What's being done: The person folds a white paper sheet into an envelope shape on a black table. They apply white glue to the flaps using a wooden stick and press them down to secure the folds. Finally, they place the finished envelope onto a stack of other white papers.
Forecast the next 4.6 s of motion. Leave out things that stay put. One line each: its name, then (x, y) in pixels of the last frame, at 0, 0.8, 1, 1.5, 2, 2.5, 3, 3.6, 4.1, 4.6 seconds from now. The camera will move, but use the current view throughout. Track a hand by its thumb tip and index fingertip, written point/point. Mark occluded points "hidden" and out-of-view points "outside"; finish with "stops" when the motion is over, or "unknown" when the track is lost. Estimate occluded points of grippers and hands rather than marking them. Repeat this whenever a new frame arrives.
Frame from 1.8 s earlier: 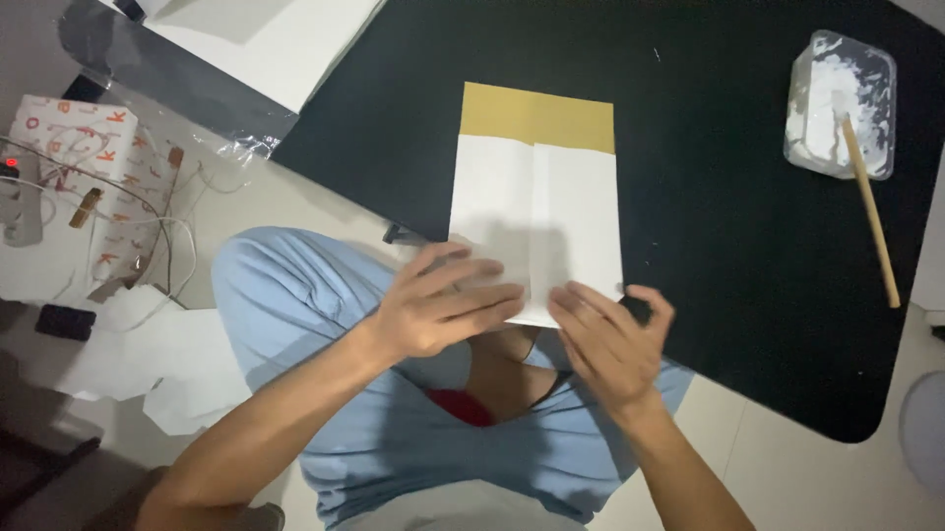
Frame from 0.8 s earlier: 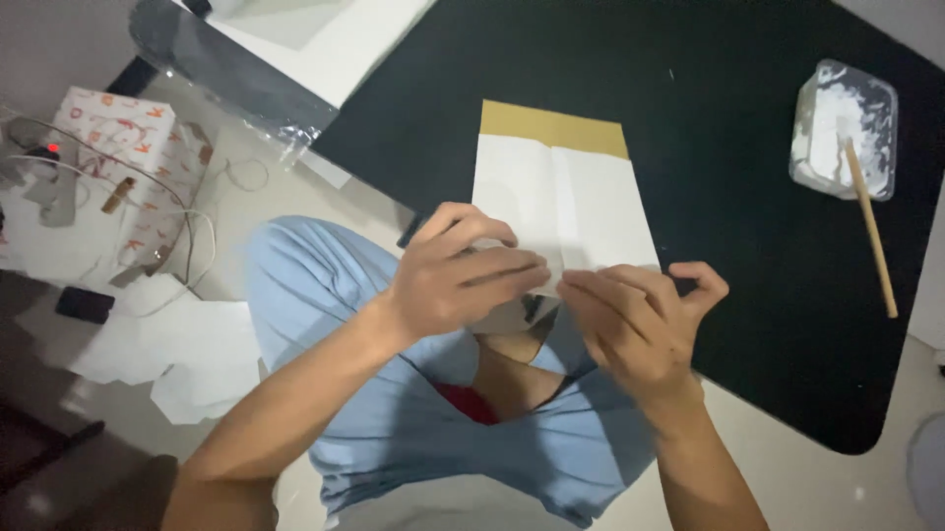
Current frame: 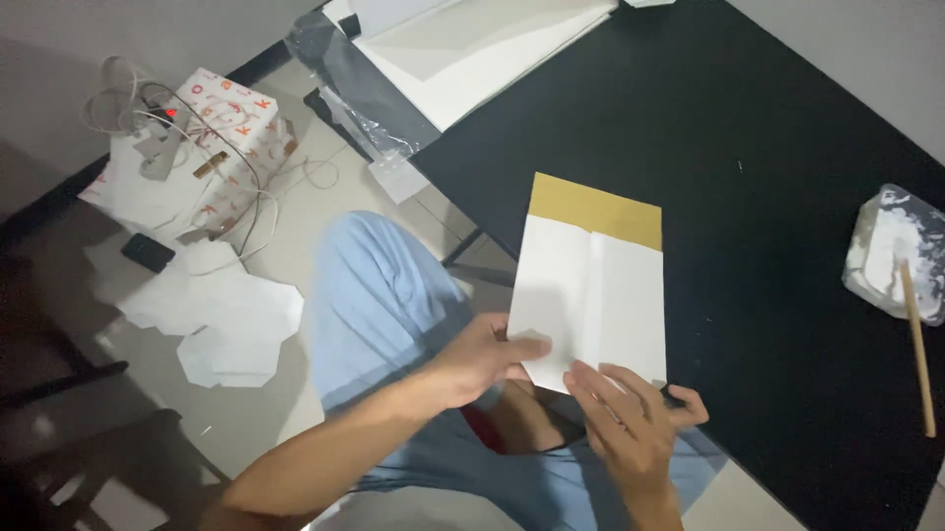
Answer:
white paper envelope: (589, 310) (615, 306) (551, 325) (477, 352) (461, 361) (512, 374) (864, 329) (686, 131) (654, 149) (651, 149)
yellow cardboard template: (595, 214) (635, 163) (498, 216) (403, 267) (395, 259) (384, 255) (570, 183) (683, 256) stops
large white paper sheet: (428, 15) (428, 15) (428, 15) (428, 15) (428, 15) (428, 15) (428, 15) (428, 15) outside outside
left hand: (548, 345)/(556, 341) (543, 363)/(544, 357) (457, 320)/(457, 258) (416, 232)/(353, 252) (401, 235)/(336, 248) (319, 176)/(275, 205) (490, 101)/(489, 107) outside unknown
right hand: (581, 393)/(571, 379) (583, 391)/(587, 360) (578, 395)/(574, 415) (522, 401)/(520, 401) (499, 413)/(522, 398) (563, 430)/(576, 418) (801, 441)/(823, 429) (728, 194)/(752, 181) (707, 188)/(721, 170) (706, 186)/(719, 172)

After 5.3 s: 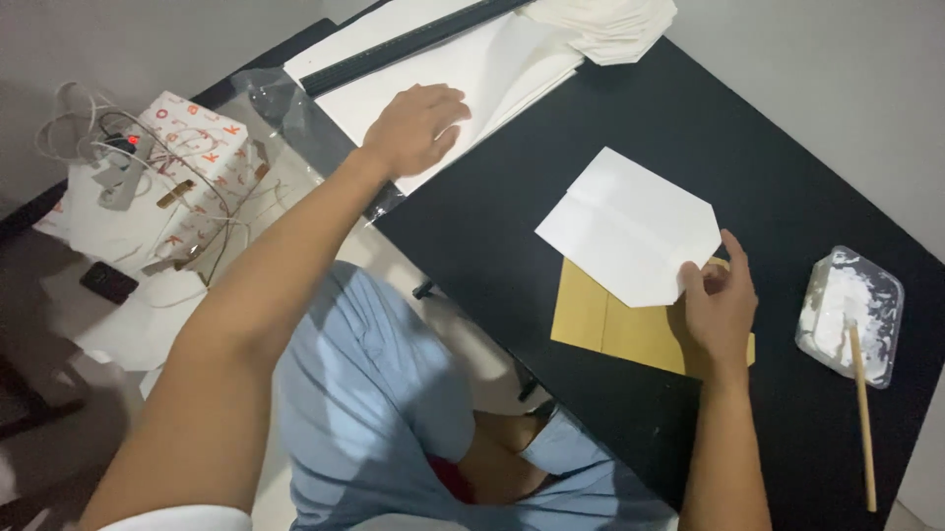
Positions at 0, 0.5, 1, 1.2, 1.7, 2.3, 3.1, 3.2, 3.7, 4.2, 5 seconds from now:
white paper envelope: (631, 227) (643, 238) (646, 241) (641, 243) (643, 225) (643, 225) (643, 225) (643, 225) (643, 225) (643, 225) (705, 36)
black ruler: (428, 35) (428, 35) (428, 35) (428, 35) (428, 35) (428, 35) (428, 35) (442, 29) (440, 6) (437, 52) (429, 26)
left hand: (454, 128)/(468, 117) (454, 126)/(474, 113) (456, 122)/(474, 118) (457, 126)/(474, 117) (453, 131)/(470, 118) (445, 134)/(459, 121) (437, 84)/(441, 65) (428, 53)/(431, 13) (429, 23)/outside (424, 69)/(416, 37) (423, 49)/(407, 27)
right hand: (693, 267)/(733, 232) (706, 276)/(702, 253) (709, 278)/(704, 256) (703, 273)/(702, 256) (673, 235)/(689, 198) (554, 46)/(560, 42) (477, 64)/(493, 41) (477, 62)/(491, 35) (449, 47)/(471, 16) (566, 114)/(574, 90) (808, 45)/(833, 24)

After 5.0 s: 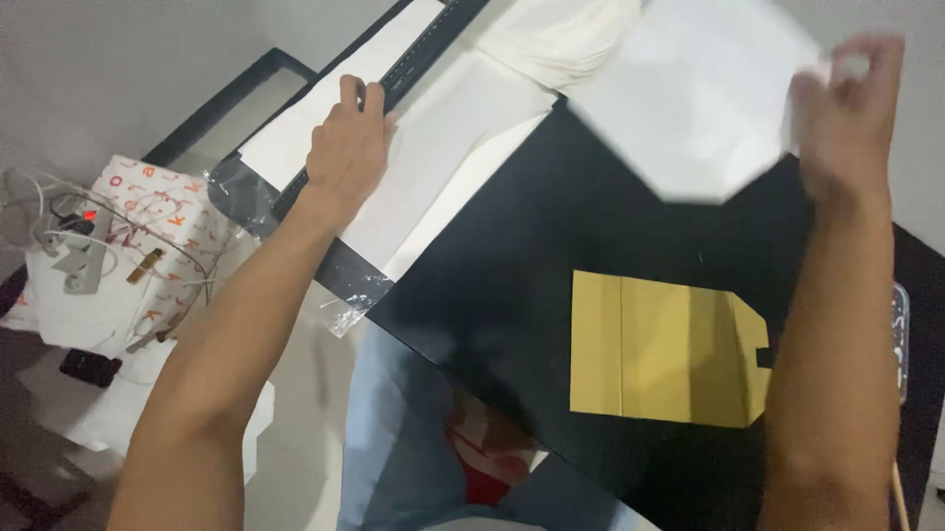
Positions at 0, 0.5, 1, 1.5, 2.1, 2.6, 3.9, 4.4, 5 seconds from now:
white paper envelope: (694, 91) outside outside outside outside stops
black ruler: (393, 89) (394, 75) (394, 76) (398, 79) (401, 94) (385, 107) (392, 119) (391, 119) (386, 131)
left hand: (392, 122)/(371, 102) (385, 109)/(360, 101) (385, 110)/(360, 110) (387, 114)/(364, 112) (388, 131)/(362, 127) (374, 144)/(348, 138) (386, 145)/(374, 141) (385, 145)/(368, 131) (394, 155)/(373, 125)
right hand: (798, 84)/(825, 65) outside outside outside (498, 77)/(484, 38) (497, 68)/(507, 40) (469, 133)/(464, 108) (504, 70)/(519, 7) (527, 56)/(574, 16)

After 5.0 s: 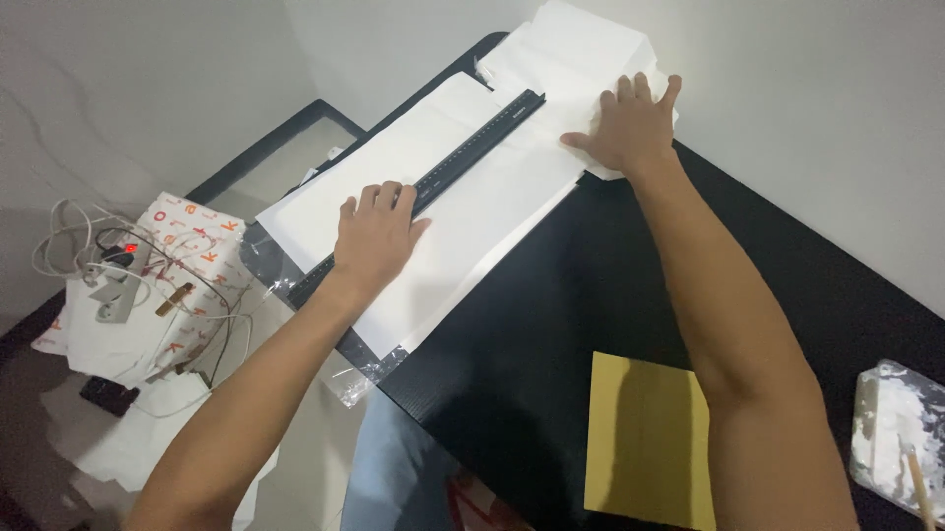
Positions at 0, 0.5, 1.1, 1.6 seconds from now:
left hand: (425, 220)/(407, 191) (414, 209)/(424, 186) (500, 235)/(502, 191) (559, 212)/(553, 179)
right hand: (560, 131)/(608, 96) (589, 116)/(605, 104) (635, 152)/(651, 88) (618, 418)/(623, 353)

